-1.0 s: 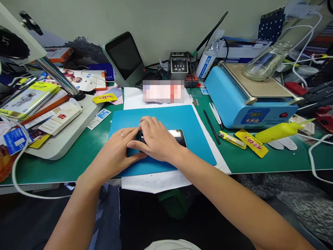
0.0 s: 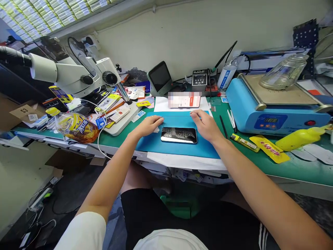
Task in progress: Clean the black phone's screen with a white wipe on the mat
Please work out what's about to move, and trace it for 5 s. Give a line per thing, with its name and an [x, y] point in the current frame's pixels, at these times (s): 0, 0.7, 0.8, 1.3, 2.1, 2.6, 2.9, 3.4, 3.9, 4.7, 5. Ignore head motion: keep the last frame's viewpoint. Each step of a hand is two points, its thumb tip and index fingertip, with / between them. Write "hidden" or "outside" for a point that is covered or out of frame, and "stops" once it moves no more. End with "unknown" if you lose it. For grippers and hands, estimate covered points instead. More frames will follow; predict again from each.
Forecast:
white wipe: [157, 130] [154, 131] [155, 132] [155, 133] [156, 133] [170, 133] [169, 134] [172, 132] [169, 132] [163, 130] [164, 129]
left hand: [163, 119]/[164, 122] [152, 130]/[155, 131] [152, 130]/[155, 131] [154, 134]/[155, 135] [152, 131]/[154, 133] [165, 133]/[170, 135] [168, 137]/[170, 135] [176, 140]/[174, 128] [175, 143]/[178, 134] [179, 147]/[173, 131] [182, 145]/[175, 129]
right hand: [193, 112]/[189, 116] [190, 113]/[188, 114] [191, 112]/[188, 114] [193, 114]/[188, 115] [189, 122]/[186, 121] [185, 124]/[183, 125] [187, 125]/[186, 127] [187, 130]/[186, 128] [186, 131]/[185, 129] [191, 141]/[193, 127] [191, 142]/[192, 128]

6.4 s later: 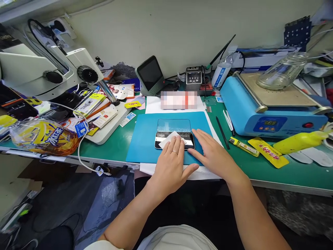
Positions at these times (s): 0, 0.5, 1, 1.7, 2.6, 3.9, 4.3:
white wipe: [171, 138] [177, 141] [176, 138] [175, 140] [178, 142] [175, 133] [175, 132]
left hand: [199, 163]/[184, 139] [201, 166]/[189, 143] [196, 158]/[188, 141] [188, 152]/[186, 142] [189, 152]/[188, 142] [193, 149]/[183, 134] [195, 150]/[183, 135]
right hand: [188, 148]/[191, 130] [187, 151]/[190, 128] [185, 156]/[190, 128] [186, 153]/[188, 129] [186, 152]/[188, 130] [189, 149]/[188, 130] [188, 150]/[188, 130]

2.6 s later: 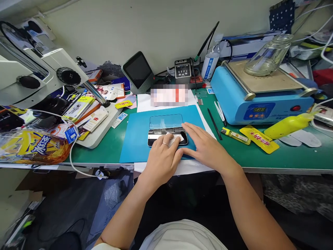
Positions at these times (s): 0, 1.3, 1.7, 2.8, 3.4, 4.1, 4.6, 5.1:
white wipe: [171, 138] [167, 128] [167, 128] [178, 129] [173, 128] [166, 127] [154, 130] [152, 138]
left hand: [182, 147]/[181, 137] [186, 143]/[176, 129] [188, 144]/[176, 130] [201, 149]/[187, 130] [194, 146]/[180, 128] [186, 141]/[174, 126] [168, 147]/[161, 131] [167, 154]/[157, 136]

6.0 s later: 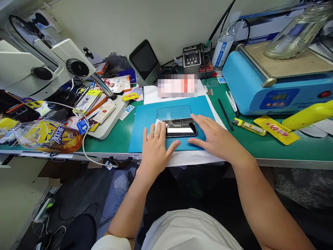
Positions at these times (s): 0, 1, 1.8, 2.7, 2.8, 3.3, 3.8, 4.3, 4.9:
white wipe: [159, 124] [160, 122] [162, 122] [167, 131] [167, 126] [169, 130] [173, 128] [177, 127] [185, 129]
left hand: [178, 140]/[164, 123] [182, 137]/[168, 122] [188, 135]/[173, 121] [187, 148]/[172, 129] [186, 142]/[172, 125] [193, 151]/[177, 129] [200, 156]/[184, 130] [204, 153]/[186, 128] [206, 155]/[194, 132]

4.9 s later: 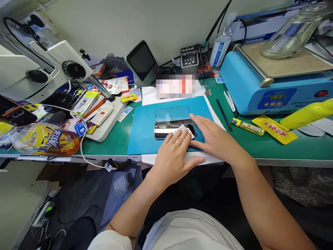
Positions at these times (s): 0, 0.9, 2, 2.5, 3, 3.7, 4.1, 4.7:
white wipe: [184, 130] [188, 123] [159, 129] [188, 122] [155, 125] [171, 131] [189, 122] [153, 130]
left hand: [205, 156]/[193, 132] [212, 147]/[194, 124] [172, 146]/[163, 129] [216, 142]/[197, 121] [170, 136]/[160, 122] [190, 155]/[177, 132] [217, 150]/[195, 122] [152, 131]/[157, 128]
right hand: [187, 140]/[188, 115] [190, 137]/[187, 118] [188, 140]/[187, 121] [192, 135]/[192, 111] [192, 135]/[189, 115] [193, 135]/[197, 107] [204, 128]/[212, 99] [192, 129]/[196, 106]

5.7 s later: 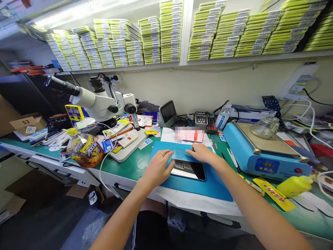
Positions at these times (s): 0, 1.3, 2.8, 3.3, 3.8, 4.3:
clear glass screen protector: [183, 153] [183, 166] [185, 171] stops
left hand: [172, 162]/[173, 153] [175, 173]/[176, 157] [175, 177]/[177, 161] stops
right hand: [187, 152]/[190, 150] [194, 177]/[190, 166] [194, 182]/[188, 172] [196, 184]/[191, 167] [198, 183]/[198, 161] [198, 183]/[195, 168]

